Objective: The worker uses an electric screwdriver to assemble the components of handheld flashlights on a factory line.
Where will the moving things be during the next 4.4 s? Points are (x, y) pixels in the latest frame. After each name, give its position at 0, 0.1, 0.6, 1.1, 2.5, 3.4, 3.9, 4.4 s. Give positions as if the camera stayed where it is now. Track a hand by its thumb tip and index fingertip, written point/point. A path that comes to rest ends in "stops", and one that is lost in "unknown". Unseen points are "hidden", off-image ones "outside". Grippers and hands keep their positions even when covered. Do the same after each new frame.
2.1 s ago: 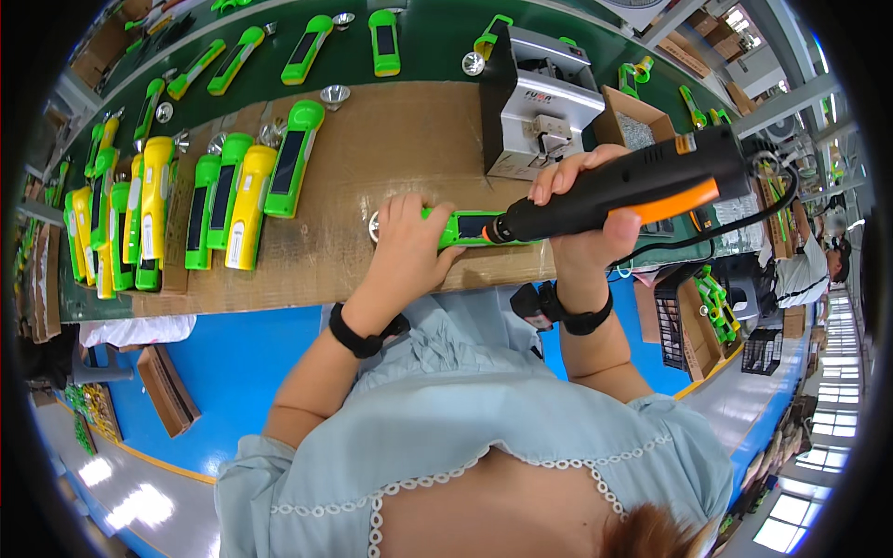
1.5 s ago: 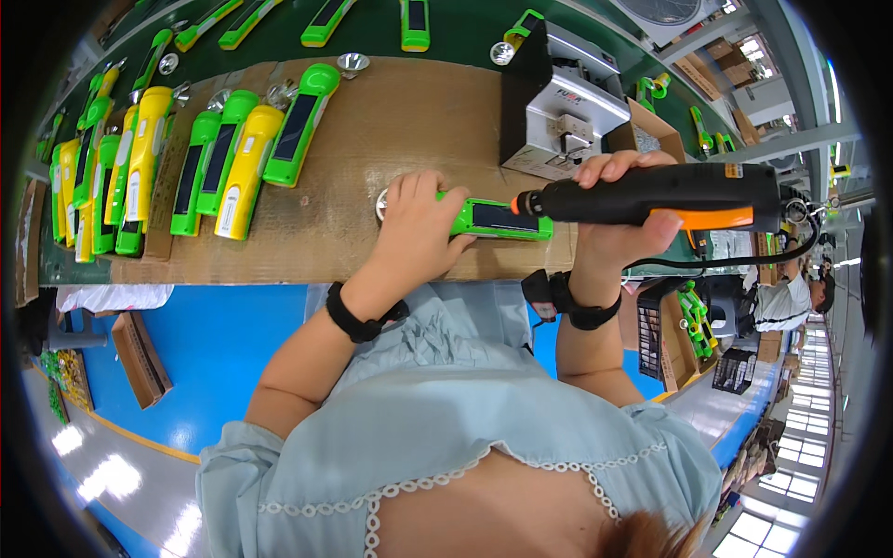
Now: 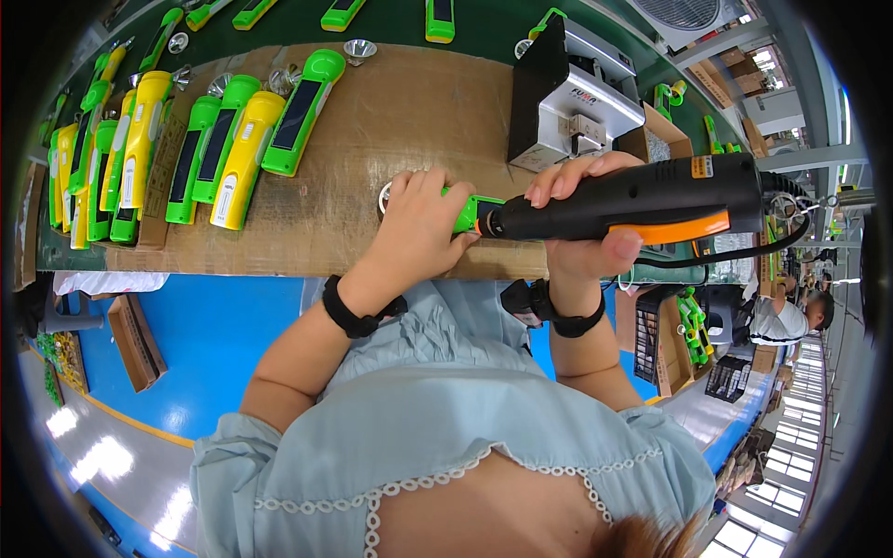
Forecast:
black and orange electric screwdriver: (631, 199) (629, 200) (633, 204) (594, 207) (702, 123) (635, 130) (609, 118) (661, 143)
green solar flashlight: (472, 213) (471, 213) (472, 212) (474, 207) (574, 204) (482, 206) (478, 202) (485, 207)
green solar flashlight: (440, 14) (440, 14) (440, 14) (440, 14) (429, 33) (363, 91) stops
left hand: (468, 236)/(474, 193) (467, 236)/(474, 193) (471, 236)/(473, 197) (462, 240)/(464, 198) (402, 78)/(410, 48) (457, 239)/(461, 185) (457, 239)/(463, 188) (434, 250)/(428, 203)
right hand: (635, 252)/(592, 162) (636, 249)/(588, 163) (635, 250)/(591, 164) (503, 243)/(538, 180) (686, 120)/(668, 105) (613, 150)/(585, 109) (566, 141)/(548, 112) (636, 176)/(615, 110)

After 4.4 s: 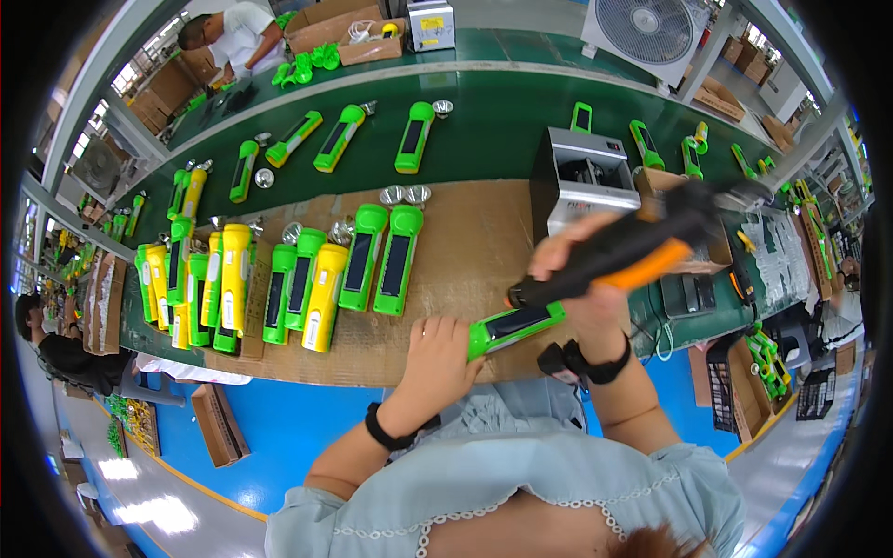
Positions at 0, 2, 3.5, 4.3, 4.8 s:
black and orange electric screwdriver: (614, 254) (679, 205) (674, 272) (658, 243) (618, 237)
green and yellow solar flashlight: (414, 137) (498, 322) stops
left hand: (481, 360)/(470, 324) (501, 362)/(504, 321) (527, 329)/(521, 299) (475, 339)/(470, 307) (478, 338)/(472, 304)
right hand: (588, 295)/(576, 235) (671, 195)/(665, 182) (661, 289)/(648, 242) (648, 246)/(626, 221) (588, 253)/(585, 232)

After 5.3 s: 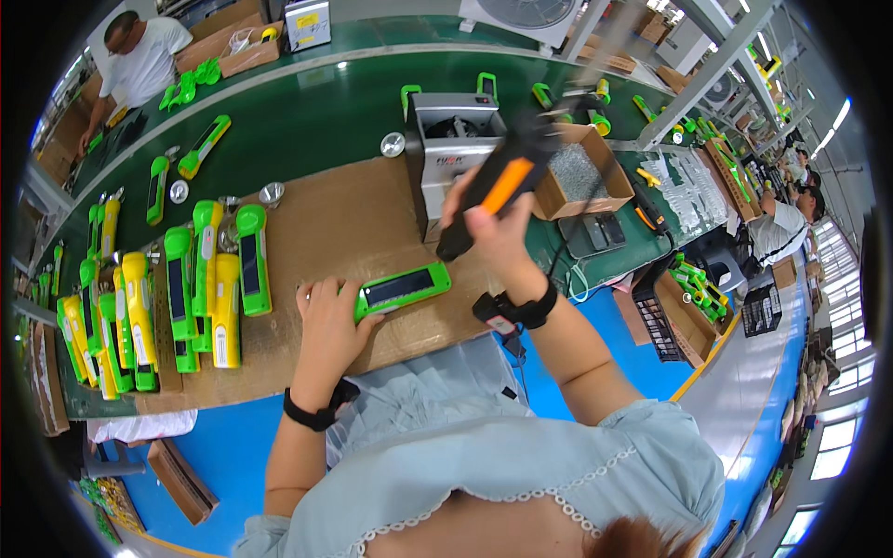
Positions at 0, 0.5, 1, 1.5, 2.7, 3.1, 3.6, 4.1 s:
black and orange electric screwdriver: (495, 188) (546, 128) (453, 244) (412, 242) (572, 147) (507, 148) (408, 189) (392, 216)
right hand: (462, 207)/(470, 193) (526, 120)/(520, 119) (461, 274)/(425, 214) (378, 286)/(378, 234) (547, 137)/(544, 128) (495, 145)/(475, 144) (366, 234)/(370, 187) (345, 261)/(353, 225)

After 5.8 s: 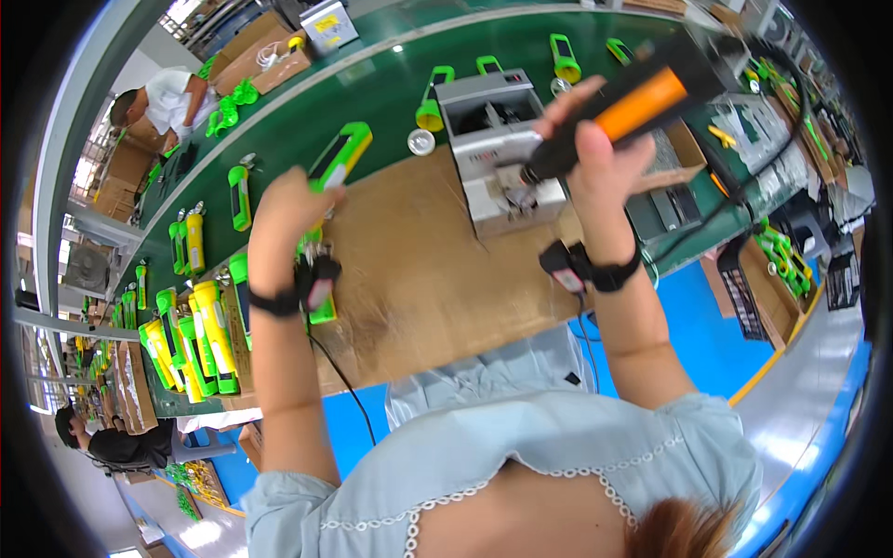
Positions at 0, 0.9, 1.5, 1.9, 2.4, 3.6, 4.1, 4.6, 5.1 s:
black and orange electric screwdriver: (625, 105) (568, 161) (584, 229) (563, 236) (560, 229) (566, 115) (569, 201) (539, 197) (564, 208)
green and yellow solar flashlight: (332, 163) (448, 297) (450, 301) (447, 299) (451, 297) (460, 299) (461, 297) (460, 296) (467, 292)
left hand: (342, 196)/(306, 187) (436, 325)/(420, 294) (439, 325)/(423, 295) (437, 322)/(422, 293) (440, 322)/(424, 293) (446, 323)/(432, 293) (444, 319)/(430, 292) (444, 318)/(428, 288) (451, 316)/(433, 289)
right hand: (565, 125)/(579, 95) (537, 176)/(529, 153) (554, 276)/(544, 204) (534, 282)/(533, 220) (513, 284)/(518, 221) (530, 116)/(542, 104) (545, 225)/(535, 188) (508, 229)/(505, 199) (532, 249)/(525, 192)

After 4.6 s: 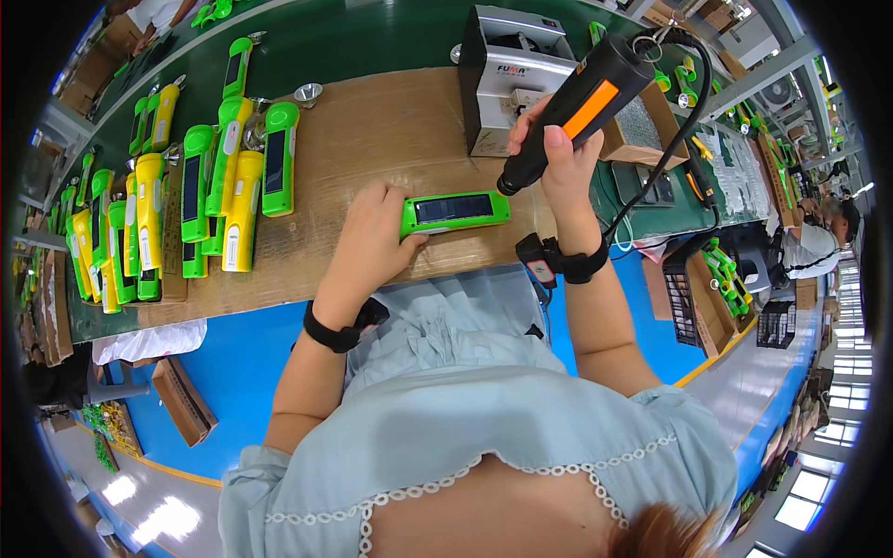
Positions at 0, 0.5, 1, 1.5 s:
black and orange electric screwdriver: (576, 112) (604, 122) (648, 78) (601, 117)
right hand: (545, 128)/(534, 110) (576, 145)/(559, 107) (641, 74)/(629, 52) (626, 129)/(568, 84)

